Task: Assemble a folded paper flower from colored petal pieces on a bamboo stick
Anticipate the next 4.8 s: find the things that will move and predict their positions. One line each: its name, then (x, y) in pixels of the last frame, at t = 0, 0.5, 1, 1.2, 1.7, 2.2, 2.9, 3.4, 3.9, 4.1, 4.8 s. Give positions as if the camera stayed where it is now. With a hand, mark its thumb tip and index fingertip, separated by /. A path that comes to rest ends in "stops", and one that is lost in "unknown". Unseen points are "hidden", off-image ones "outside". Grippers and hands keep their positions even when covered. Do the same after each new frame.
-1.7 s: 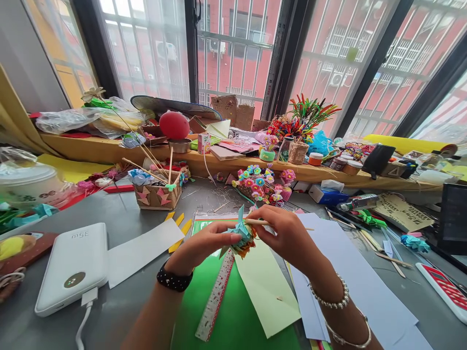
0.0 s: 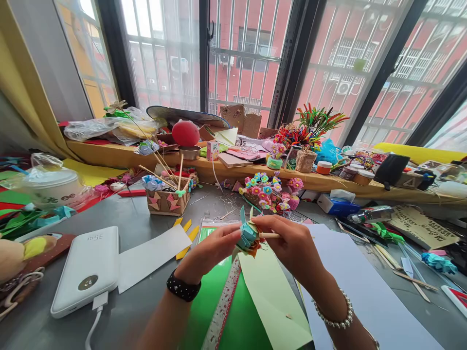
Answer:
multicolored folded paper flower: (249, 238) (245, 255) (237, 257) (238, 261) (254, 229) (258, 229) (249, 217) (250, 219) (249, 219) (251, 219) (238, 209)
bamboo stick: (274, 236) (275, 250) (275, 268) (276, 273) (288, 229) (291, 235) (272, 250) (271, 249) (268, 252) (270, 251) (282, 215)
left hand: (242, 230)/(256, 232) (245, 231)/(244, 235) (244, 232)/(240, 236) (247, 235)/(241, 239) (248, 228)/(250, 229) (253, 234)/(259, 234) (256, 235)/(238, 191) (253, 234)/(248, 209) (255, 234)/(244, 210) (256, 234)/(246, 212) (242, 222)/(234, 199)
right hand: (267, 228)/(251, 223) (258, 237)/(250, 241) (258, 250)/(250, 253) (260, 255)/(252, 260) (262, 224)/(269, 235) (264, 223)/(269, 228) (261, 232)/(253, 237) (257, 233)/(251, 237) (261, 231)/(252, 234) (262, 230)/(254, 234) (281, 216)/(266, 211)

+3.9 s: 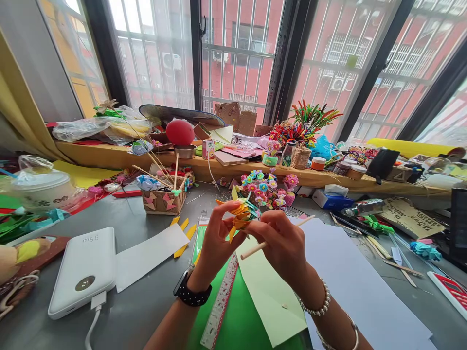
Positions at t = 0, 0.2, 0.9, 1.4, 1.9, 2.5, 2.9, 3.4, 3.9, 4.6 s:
multicolored folded paper flower: (244, 215) (245, 215) (233, 206) (244, 212) (248, 215) (251, 217) (250, 213) (251, 214) (250, 217) (254, 229)
bamboo stick: (263, 246) (264, 245) (276, 211) (280, 227) (280, 227) (282, 232) (281, 227) (282, 226) (279, 228) (278, 232)
left hand: (250, 230)/(239, 207) (250, 230)/(240, 208) (237, 218)/(229, 197) (247, 226)/(241, 199) (250, 230)/(246, 203) (251, 234)/(249, 205) (243, 219)/(246, 201) (249, 227)/(248, 224) (247, 222)/(246, 227) (250, 227)/(249, 230)
right hand: (256, 227)/(246, 230) (256, 225)/(249, 230) (274, 211)/(260, 207) (255, 226)/(256, 230) (255, 226)/(254, 230) (255, 230)/(248, 231) (255, 224)/(246, 224) (255, 223)/(249, 225) (252, 224)/(248, 227) (253, 225)/(250, 228)

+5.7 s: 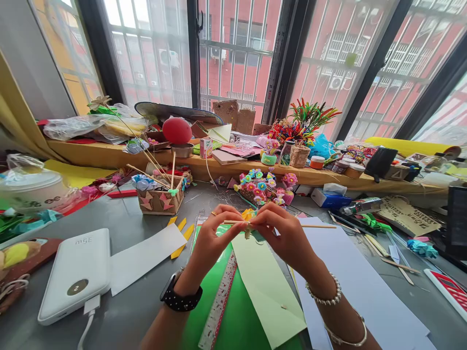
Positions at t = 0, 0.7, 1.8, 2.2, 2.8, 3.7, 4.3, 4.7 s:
multicolored folded paper flower: (248, 219) (252, 230) (249, 219) (252, 223) (251, 220) (246, 217) (239, 218) (234, 217)
bamboo stick: (277, 225) (278, 235) (278, 226) (283, 237) (280, 234) (274, 230) (265, 231) (257, 229)
left hand: (245, 226)/(246, 226) (249, 231)/(251, 233) (244, 225)/(246, 225) (248, 229)/(250, 229) (247, 229)/(251, 230) (244, 225)/(239, 205) (228, 206)/(243, 207) (227, 210)/(228, 192)
right hand: (255, 222)/(251, 228) (252, 229)/(257, 231) (255, 225)/(250, 228) (252, 226)/(258, 233) (250, 231)/(254, 230) (251, 227)/(252, 232) (245, 231)/(245, 236) (242, 231)/(242, 235)

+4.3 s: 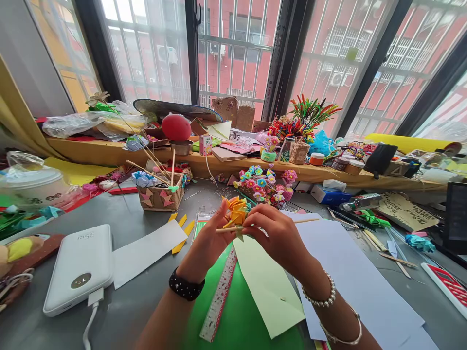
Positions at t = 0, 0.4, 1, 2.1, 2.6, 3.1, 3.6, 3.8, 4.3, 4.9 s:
bamboo stick: (264, 226) (256, 224) (256, 224) (257, 225) (257, 225) (260, 212) (264, 211) (261, 214) (258, 217) (262, 218)
left hand: (227, 201)/(242, 202) (227, 205)/(227, 187) (226, 207)/(225, 187) (228, 207)/(234, 197) (230, 212)/(233, 201) (238, 232)/(235, 203) (243, 238)/(237, 194) (244, 236)/(241, 199) (241, 231)/(240, 202) (241, 229)/(243, 206)
right hand: (244, 225)/(245, 230) (241, 226)/(241, 229) (242, 223)/(242, 228) (243, 225)/(242, 227) (243, 224)/(243, 230) (241, 241)/(247, 198) (246, 229)/(247, 201) (245, 230)/(244, 201) (243, 233)/(242, 203) (244, 228)/(244, 212)

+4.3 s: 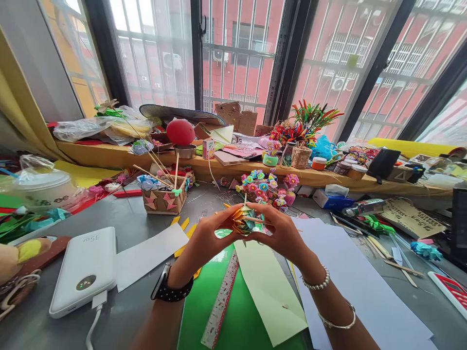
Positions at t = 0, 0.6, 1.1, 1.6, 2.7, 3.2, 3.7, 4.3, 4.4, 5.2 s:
multicolored folded paper flower: (244, 221) (245, 222) (242, 223) (243, 223) (262, 216) (257, 235) (256, 237) (257, 237) (256, 237) (251, 246)
bamboo stick: (261, 222) (265, 222) (263, 223) (265, 227) (286, 217) (274, 219) (272, 218) (273, 216) (272, 215) (275, 221)
left hand: (244, 235)/(243, 206) (244, 234)/(246, 211) (245, 234)/(245, 213) (247, 237)/(245, 215) (254, 228)/(249, 222) (255, 227)/(252, 227) (253, 225)/(251, 223) (253, 224)/(251, 225) (253, 225)/(252, 224) (252, 231)/(247, 231)
right hand: (246, 237)/(245, 207) (247, 233)/(247, 216) (246, 230)/(245, 216) (246, 230)/(243, 216) (263, 212)/(268, 222) (257, 215)/(262, 230) (255, 213)/(262, 228) (256, 212)/(262, 226) (255, 212)/(262, 226) (256, 230)/(255, 226)

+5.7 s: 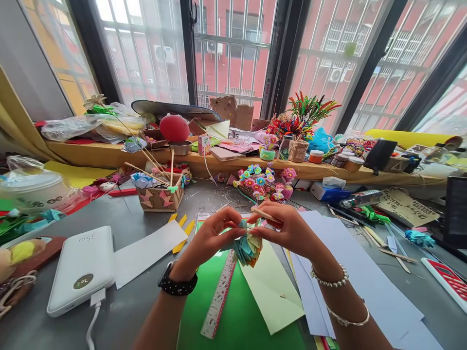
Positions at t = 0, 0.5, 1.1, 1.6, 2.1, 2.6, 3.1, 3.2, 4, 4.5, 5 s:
multicolored folded paper flower: (247, 246) (248, 251) (248, 251) (248, 249) (249, 241) (248, 236) (246, 232) stops
bamboo stick: (273, 219) (273, 218) (269, 218) (270, 217) (271, 213) (266, 210) (261, 215) stops
left hand: (245, 230)/(241, 228) (245, 233)/(242, 231) (246, 235)/(245, 231) (245, 233)/(244, 229) (245, 226)/(244, 223) (244, 222)/(243, 223) (240, 219)/(241, 225) (238, 219)/(240, 225) (242, 222)/(242, 222) stops
right hand: (250, 231)/(247, 226) (250, 235)/(251, 230) (251, 235)/(254, 231) (249, 230)/(253, 228) (250, 226)/(253, 223) (253, 222)/(252, 220) stops

